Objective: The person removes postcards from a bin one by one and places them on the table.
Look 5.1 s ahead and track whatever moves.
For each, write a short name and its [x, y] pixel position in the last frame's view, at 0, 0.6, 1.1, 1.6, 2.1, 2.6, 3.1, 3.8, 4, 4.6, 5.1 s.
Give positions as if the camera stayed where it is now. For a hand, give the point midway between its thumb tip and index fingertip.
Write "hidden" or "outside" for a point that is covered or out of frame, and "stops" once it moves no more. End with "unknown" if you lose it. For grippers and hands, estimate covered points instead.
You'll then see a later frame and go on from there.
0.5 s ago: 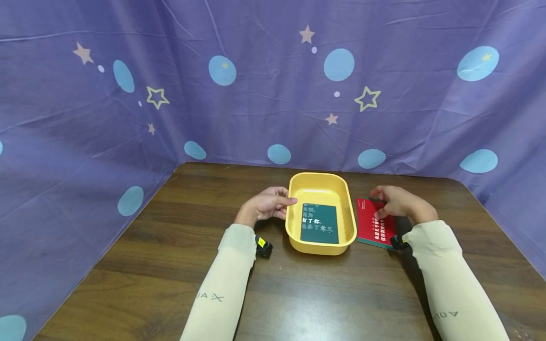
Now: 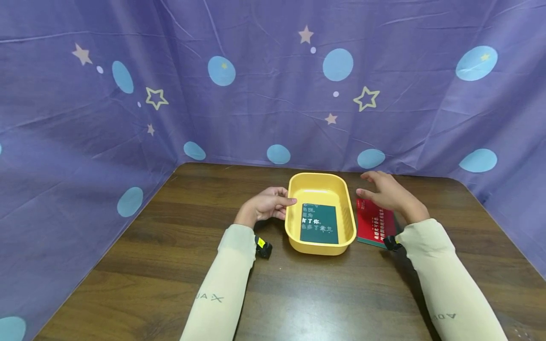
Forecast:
green postcard with large faded lettering: [319, 224] [319, 224] [319, 224] [319, 224] [319, 224] [320, 222] [319, 220] [326, 211] [330, 205] [357, 186] [377, 189]
right hand: [353, 184] [329, 183] [313, 195] [308, 209] [309, 217] [309, 216] [308, 210] [321, 185] [328, 178] [359, 157] [380, 158]

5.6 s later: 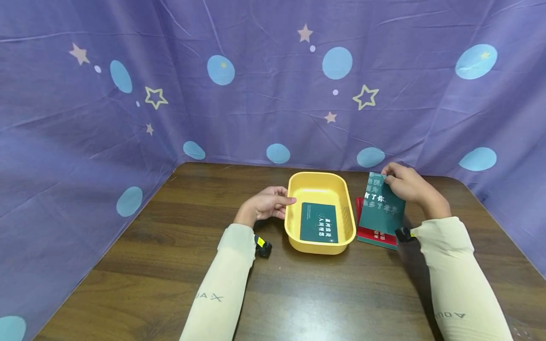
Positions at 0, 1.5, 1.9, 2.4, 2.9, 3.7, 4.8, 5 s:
green postcard with large faded lettering: [383, 204] [377, 218] stops
right hand: [379, 176] [366, 204] [364, 205] [358, 189] [335, 177] [310, 201] [309, 217] [308, 216]

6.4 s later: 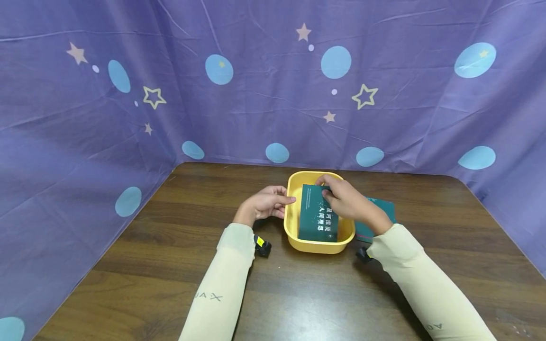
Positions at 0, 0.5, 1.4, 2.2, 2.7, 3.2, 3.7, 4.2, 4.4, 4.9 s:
green postcard with two short bold text lines: [319, 212] [335, 195] [380, 183] [382, 204] [378, 212] [376, 217] [375, 221] stops
right hand: [313, 189] [336, 166] [385, 152] [381, 178] [366, 190] [363, 200] [360, 198] [347, 181] [340, 181] [309, 197]

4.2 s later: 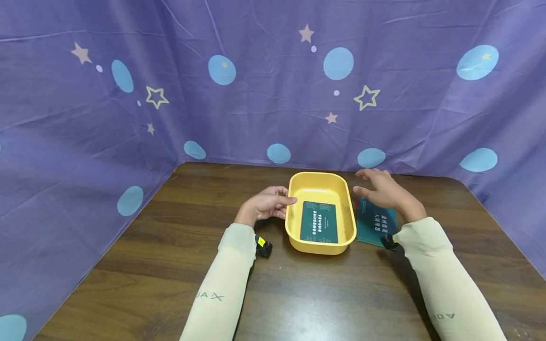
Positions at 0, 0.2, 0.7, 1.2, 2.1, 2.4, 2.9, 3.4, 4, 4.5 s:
green postcard with two long text lines and patterned edges: [319, 222] [319, 222] [319, 222] [319, 222] [321, 215] [324, 206] [354, 186] [383, 199] [378, 219] [378, 223]
right hand: [349, 182] [341, 182] [311, 198] [308, 216] [311, 194] [319, 178] [353, 155] [379, 170] [364, 197] [363, 209]

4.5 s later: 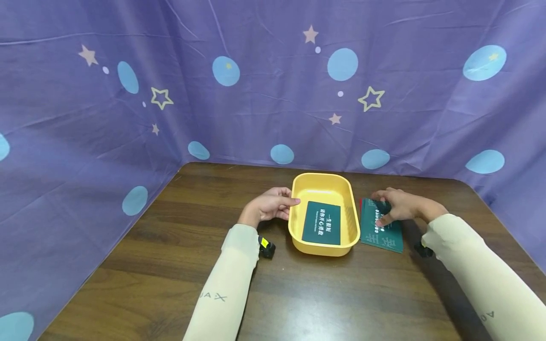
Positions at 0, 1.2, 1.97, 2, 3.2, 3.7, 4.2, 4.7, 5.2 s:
green postcard with uneven text lines and small subtitle: [322, 224] [322, 224] [322, 224] [322, 224] [322, 223] [322, 218] [322, 215] [324, 204] [347, 182]
right hand: [367, 211] [344, 181] [316, 196] [316, 197] [313, 216] [313, 210] [312, 195] [317, 179] [344, 155]

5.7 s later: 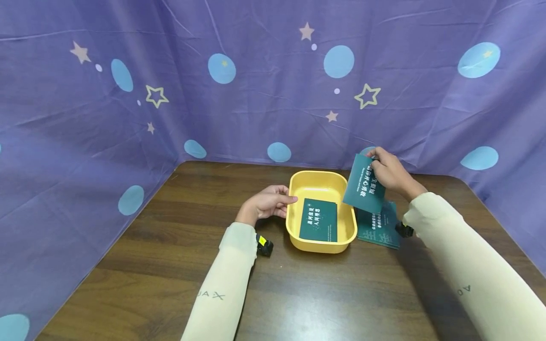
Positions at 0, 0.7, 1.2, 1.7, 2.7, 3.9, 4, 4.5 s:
green postcard with uneven text lines and small subtitle: [366, 185] [383, 209] [379, 221] [379, 222] [371, 222] stops
right hand: [365, 157] [376, 184] [363, 201] [364, 206] [342, 183] [308, 206] [308, 208] [309, 213]

